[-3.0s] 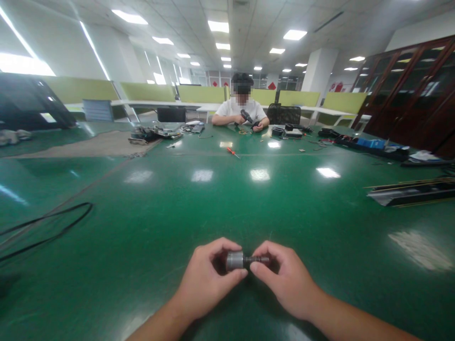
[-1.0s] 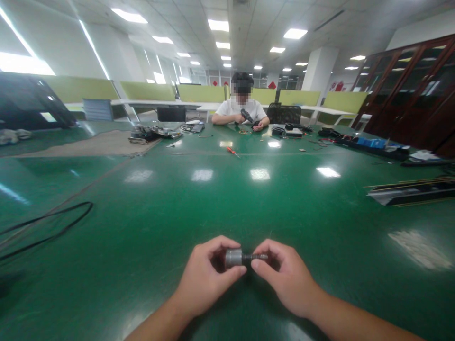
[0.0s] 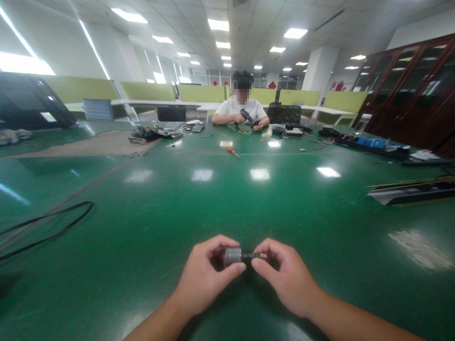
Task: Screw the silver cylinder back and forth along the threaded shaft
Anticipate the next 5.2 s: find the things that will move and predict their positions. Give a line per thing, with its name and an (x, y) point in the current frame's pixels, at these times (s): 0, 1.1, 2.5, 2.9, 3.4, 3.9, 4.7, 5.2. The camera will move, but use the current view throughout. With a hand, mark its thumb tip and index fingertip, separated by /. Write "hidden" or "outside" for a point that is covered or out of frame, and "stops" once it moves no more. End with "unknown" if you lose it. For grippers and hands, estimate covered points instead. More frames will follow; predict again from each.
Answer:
right hand: (254, 262)/(255, 265) (254, 261)/(257, 266) (256, 259)/(259, 266) (256, 258)/(259, 264) (257, 257)/(260, 265) (257, 257)/(261, 265) (258, 256)/(262, 263) (259, 254)/(263, 262)

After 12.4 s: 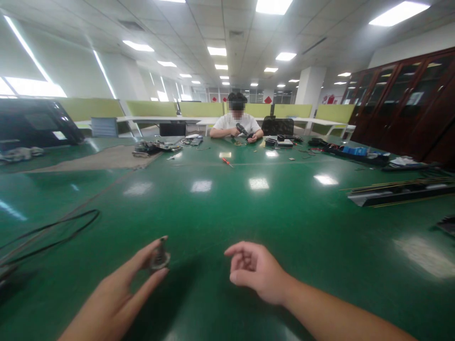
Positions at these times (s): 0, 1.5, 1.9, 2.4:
silver cylinder on threaded shaft: (160, 256) (230, 255) stops
left hand: (176, 266)/(176, 239) (224, 262)/(230, 252) stops
right hand: (230, 281)/(226, 259) (238, 267)/(231, 252) (234, 266)/(231, 263) (235, 264)/(232, 263)

